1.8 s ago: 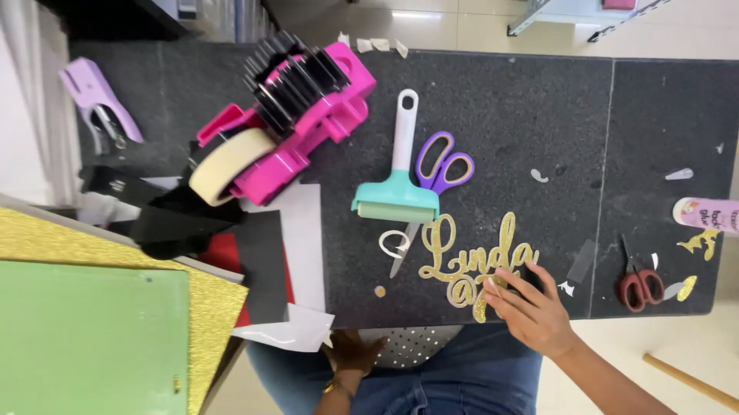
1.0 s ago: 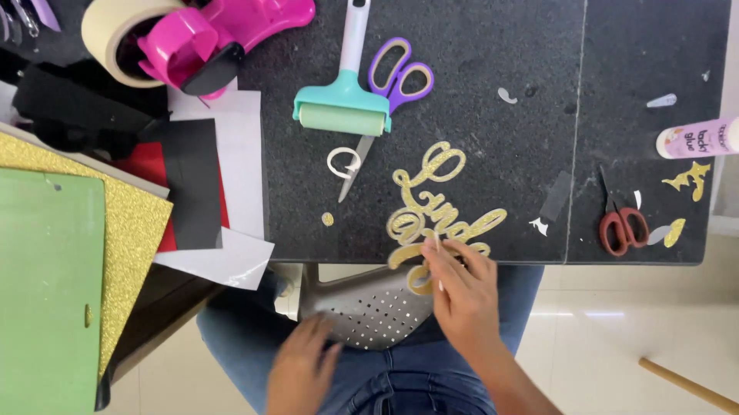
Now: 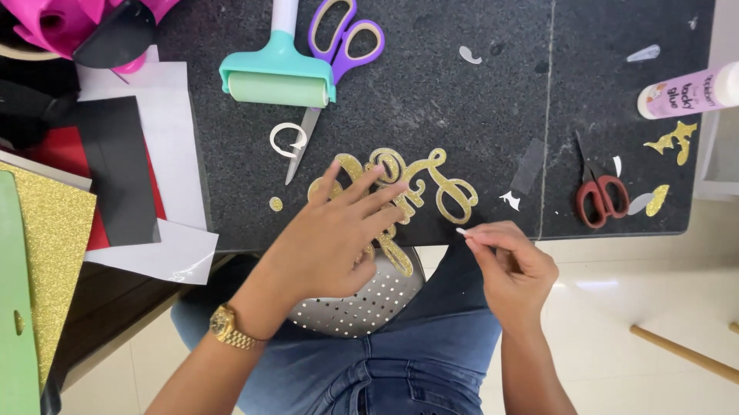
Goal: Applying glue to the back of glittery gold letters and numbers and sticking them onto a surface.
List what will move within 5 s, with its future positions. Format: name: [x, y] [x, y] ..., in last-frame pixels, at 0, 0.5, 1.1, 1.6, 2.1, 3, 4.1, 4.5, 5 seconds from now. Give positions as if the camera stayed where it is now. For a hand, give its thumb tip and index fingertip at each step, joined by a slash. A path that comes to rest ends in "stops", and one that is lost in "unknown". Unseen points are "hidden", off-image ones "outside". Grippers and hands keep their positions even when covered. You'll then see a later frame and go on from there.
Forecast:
gold glitter "Linda @75" lettering cutout: [390, 202] [382, 182] [382, 183] [382, 182] [384, 181] [382, 179] [390, 182] [384, 189] [362, 177]
cotton swab: [464, 233] [432, 193] [426, 195] [426, 195] [429, 197] [430, 196] [488, 260] [495, 246] [469, 239]
left hand: [368, 258]/[403, 216] [402, 236]/[414, 196] [400, 239]/[415, 196] [399, 236]/[416, 195] [400, 235]/[416, 197] [400, 232]/[415, 197] [402, 251]/[427, 202] [479, 227]/[462, 165] [417, 230]/[426, 203]
right hand: [470, 240]/[474, 241] [439, 190]/[437, 190] [437, 189]/[432, 193] [434, 188]/[432, 191] [437, 191]/[437, 194] [436, 189]/[437, 193] [477, 261]/[485, 253] [503, 246]/[500, 244] [477, 237]/[476, 237]

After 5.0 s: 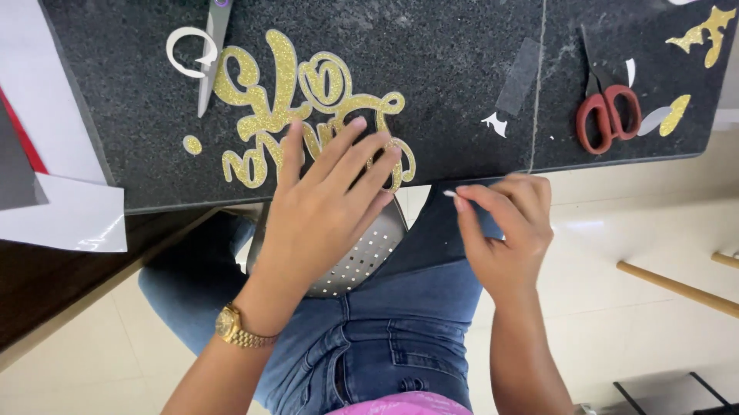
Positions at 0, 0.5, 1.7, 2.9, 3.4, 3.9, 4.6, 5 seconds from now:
cotton swab: [453, 194] [424, 167] [427, 156] [422, 158] [423, 157] [421, 157] [422, 158] [423, 146]
left hand: [388, 186]/[396, 151] [389, 174]/[409, 159] [403, 177]/[411, 160] [410, 171]/[393, 77] stops
right hand: [462, 191]/[461, 191] [432, 161]/[430, 164] [434, 152]/[432, 153] [438, 140]/[433, 154] [437, 143]/[432, 154] [432, 140]/[433, 153] [432, 141]/[432, 154] [437, 130]/[432, 144]

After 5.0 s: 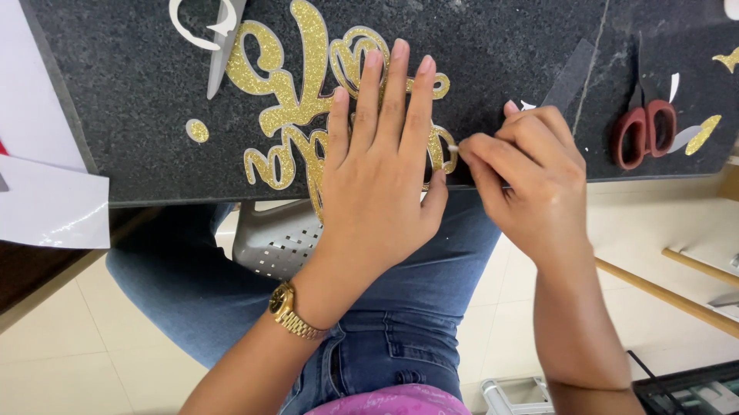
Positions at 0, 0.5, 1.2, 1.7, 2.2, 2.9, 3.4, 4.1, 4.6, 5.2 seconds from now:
cotton swab: [455, 149] [535, 177] [420, 170] [411, 165] [408, 159] [413, 151] [413, 146] [414, 157] [410, 156] [415, 170]
left hand: [436, 172]/[429, 66] [371, 151]/[386, 85] [415, 167]/[404, 142] [410, 171]/[401, 142] [409, 169]/[401, 141] [411, 173]/[407, 139] stops
right hand: [473, 132]/[465, 147] [521, 193]/[525, 167] [432, 164]/[428, 161] [422, 157]/[419, 157] [425, 150]/[414, 152] [430, 145]/[418, 149] [425, 143]/[420, 145] [430, 151]/[420, 156] [430, 149]/[414, 155] [434, 165]/[423, 169]

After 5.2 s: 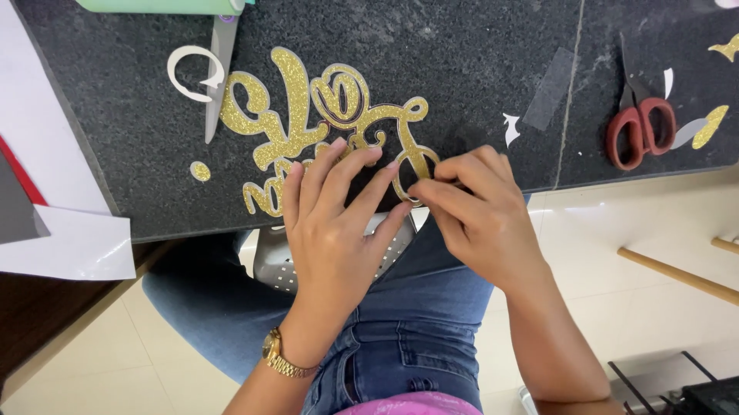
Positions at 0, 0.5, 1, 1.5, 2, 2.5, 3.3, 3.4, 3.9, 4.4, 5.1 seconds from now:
gold glitter "Linda @75" lettering cutout: [327, 141] [327, 141] [326, 141] [326, 142] [335, 152] [338, 159] stops
cotton swab: [408, 194] [407, 193] [401, 178] [409, 195] [485, 249] [468, 349] [407, 327] [407, 325] [405, 315] [414, 309] [414, 313]
left hand: [404, 196]/[396, 165] [404, 196]/[396, 166] [406, 197]/[395, 166] [405, 198]/[395, 171] [418, 234]/[410, 203] [478, 365]/[476, 350] [409, 335]/[402, 345] [397, 321]/[390, 336] [404, 319]/[373, 332] [411, 328]/[406, 300] [390, 319]/[395, 320]
right hand: [426, 187]/[415, 192] [426, 184]/[414, 190] [421, 170]/[407, 175] [427, 188]/[414, 193] [494, 248]/[491, 241] [476, 335]/[468, 323] [412, 333]/[411, 323] [407, 330]/[409, 322] [411, 315]/[403, 311] [426, 306]/[421, 300] [428, 306]/[424, 303]

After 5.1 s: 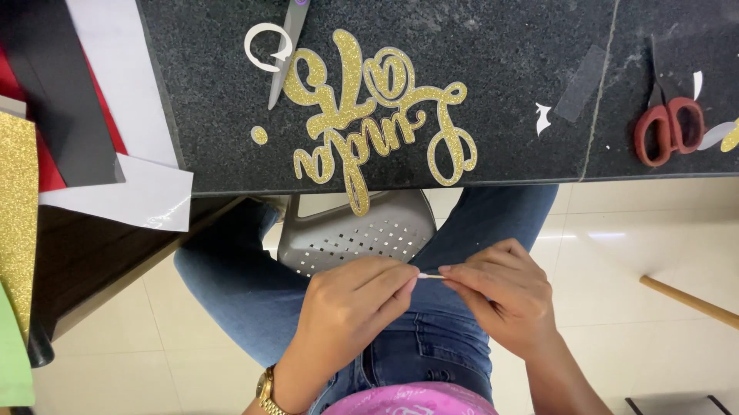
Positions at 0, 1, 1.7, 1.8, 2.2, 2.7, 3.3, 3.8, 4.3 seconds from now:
cotton swab: [432, 277] [456, 289] [452, 294] [451, 294] [473, 299] [474, 295] [505, 279] [501, 284] [505, 286]
left hand: [410, 275]/[414, 277] [424, 286]/[425, 279] [432, 285]/[432, 289] [428, 283]/[430, 286] [367, 274]/[372, 278] [408, 273]/[427, 244] [491, 296]/[488, 256] [500, 317]/[484, 296] [476, 284]/[481, 269]
right hand: [445, 276]/[442, 272] [472, 301]/[452, 303] [468, 305]/[454, 312] [470, 305]/[457, 317] [488, 311]/[471, 316] [487, 307]/[472, 306] [514, 292]/[502, 285] [507, 296]/[494, 289] [491, 283]/[498, 287]

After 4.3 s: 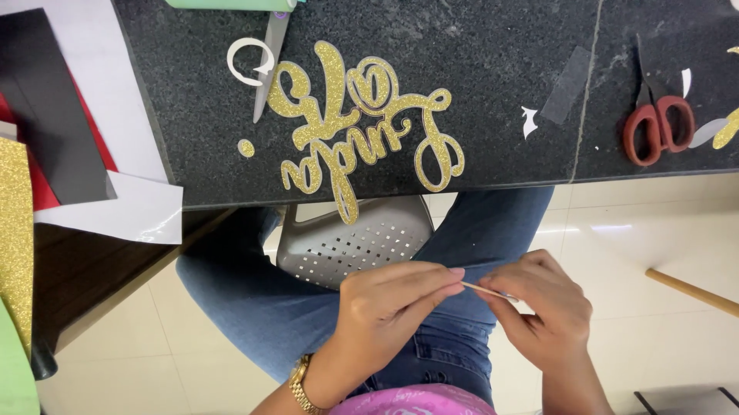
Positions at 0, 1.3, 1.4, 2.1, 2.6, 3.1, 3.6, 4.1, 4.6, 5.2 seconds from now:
cotton swab: [487, 290] [470, 271] [453, 245] [428, 163] [428, 154] [432, 159] [425, 161] [421, 167] [419, 163] [425, 175]
left hand: [457, 291]/[461, 276] [459, 287]/[461, 274] [466, 291]/[450, 227] [417, 169]/[410, 154] [418, 168]/[409, 154] [421, 167]/[414, 149] [412, 161]/[420, 147] [411, 157]/[418, 151] [405, 158]/[412, 150] [401, 158]/[408, 150]
right hand: [476, 287]/[483, 291] [476, 271]/[466, 262] [477, 242]/[461, 244] [446, 157]/[442, 159] [446, 150]/[440, 153] [448, 167]/[444, 158] [432, 175]/[431, 167] [428, 185]/[426, 178] [429, 180]/[424, 170] [438, 180]/[432, 180]

